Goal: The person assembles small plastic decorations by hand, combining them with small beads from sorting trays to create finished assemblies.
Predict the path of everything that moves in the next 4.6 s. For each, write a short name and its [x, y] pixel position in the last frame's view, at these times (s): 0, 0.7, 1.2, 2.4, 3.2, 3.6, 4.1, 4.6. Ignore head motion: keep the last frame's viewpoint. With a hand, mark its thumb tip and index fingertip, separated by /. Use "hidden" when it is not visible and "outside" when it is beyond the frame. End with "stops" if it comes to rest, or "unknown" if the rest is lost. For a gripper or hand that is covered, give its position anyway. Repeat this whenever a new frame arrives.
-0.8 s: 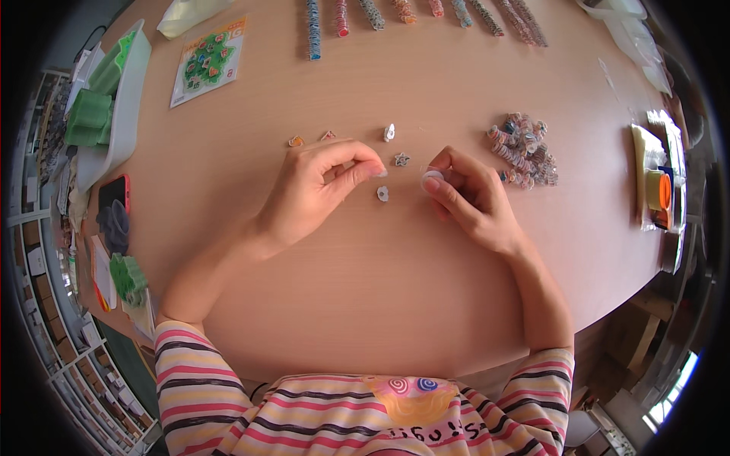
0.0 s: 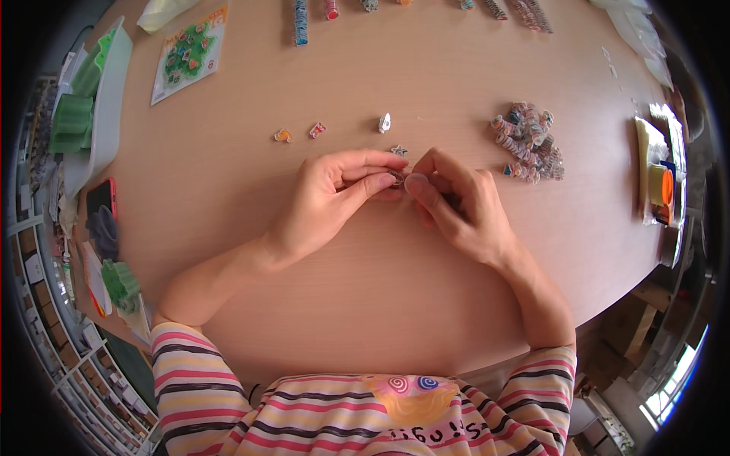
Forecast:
small white adhesive roll: [415, 180] [410, 178] hidden [435, 178] [431, 171] [464, 142] [439, 182] [430, 165]
small multicolored charm with white back: [397, 179] [397, 178] [397, 178] hidden [373, 197] stops
small red rectangular charm: [317, 130] [317, 130] [317, 130] [317, 130] [405, 193] [411, 212] [396, 163] [411, 166]
left hand: [385, 178]/[402, 157] [384, 174]/[404, 155] [385, 176]/[403, 151] [377, 194]/[393, 182] [392, 161]/[390, 156] [401, 203]/[411, 173] [404, 179]/[400, 177] [401, 167]/[412, 158]
right hand: [415, 186]/[421, 188] [415, 185]/[418, 186] [409, 187]/[410, 182] [427, 176]/[435, 189] [425, 171]/[427, 183] [458, 141]/[450, 154] [435, 175]/[438, 185] [426, 166]/[432, 177]

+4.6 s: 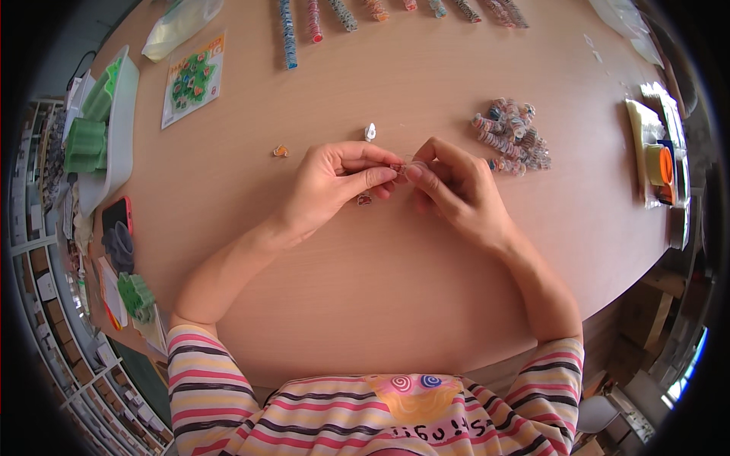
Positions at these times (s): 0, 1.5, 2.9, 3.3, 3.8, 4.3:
small white adhesive roll: [415, 168] [413, 170] [410, 169] [405, 167] [408, 167] [422, 184]
small red rectangular charm: [397, 170] [397, 169] [396, 166] [394, 164] [392, 164] [390, 209]
left hand: [388, 172]/[399, 164] [385, 169]/[394, 162] [386, 162]/[396, 155] [386, 165]/[397, 157] [385, 164]/[393, 158] [368, 190]/[375, 181]
right hand: [411, 169]/[419, 179] [410, 174]/[416, 178] [410, 168]/[415, 178] [406, 166]/[409, 177] [406, 172]/[412, 179] [418, 183]/[426, 196]

